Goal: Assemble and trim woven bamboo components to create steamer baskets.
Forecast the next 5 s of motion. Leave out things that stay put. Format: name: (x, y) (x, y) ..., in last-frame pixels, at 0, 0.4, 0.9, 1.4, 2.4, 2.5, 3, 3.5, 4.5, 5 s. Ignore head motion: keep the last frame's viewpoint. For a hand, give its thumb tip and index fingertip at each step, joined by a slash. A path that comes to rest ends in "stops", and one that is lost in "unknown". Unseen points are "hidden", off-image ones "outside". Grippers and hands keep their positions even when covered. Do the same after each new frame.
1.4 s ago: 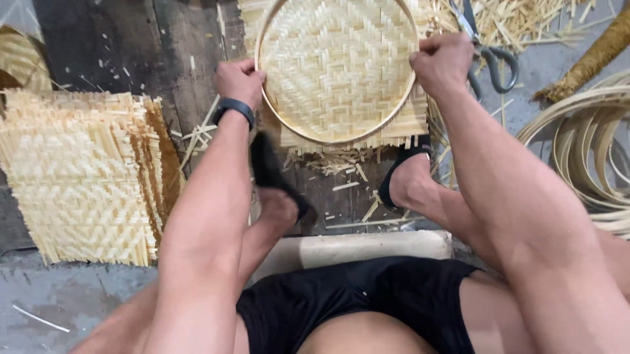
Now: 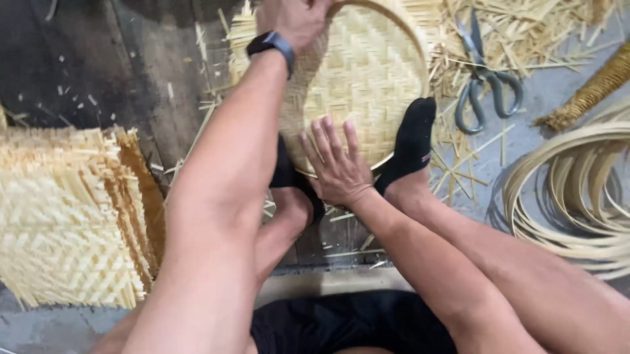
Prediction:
bamboo hoop: (352, 88) (342, 88) (341, 92) (337, 98) (307, 100) (307, 100) (330, 68) (341, 118) (340, 118) (339, 128)
woven bamboo mat: (349, 87) (341, 87) (340, 97) (336, 100) (307, 98) (307, 98) (330, 65) (341, 115) (341, 115) (340, 124)
round wooden mold: hidden hidden hidden hidden hidden hidden hidden (333, 120) (329, 121) (326, 131)
large metal scissors: (482, 75) (482, 75) (482, 75) (482, 75) (482, 75) (482, 75) (482, 75) (482, 75) (409, 99) (402, 97)
right hand: (310, 174)/(305, 131) (311, 161)/(307, 126) outside/(360, 16) (393, 20)/(389, 52) (488, 83)/(490, 81) (431, 108)/(431, 102) (417, 95)/(416, 92) (431, 104)/(416, 99) (407, 120)/(430, 104) (398, 109)/(421, 96)

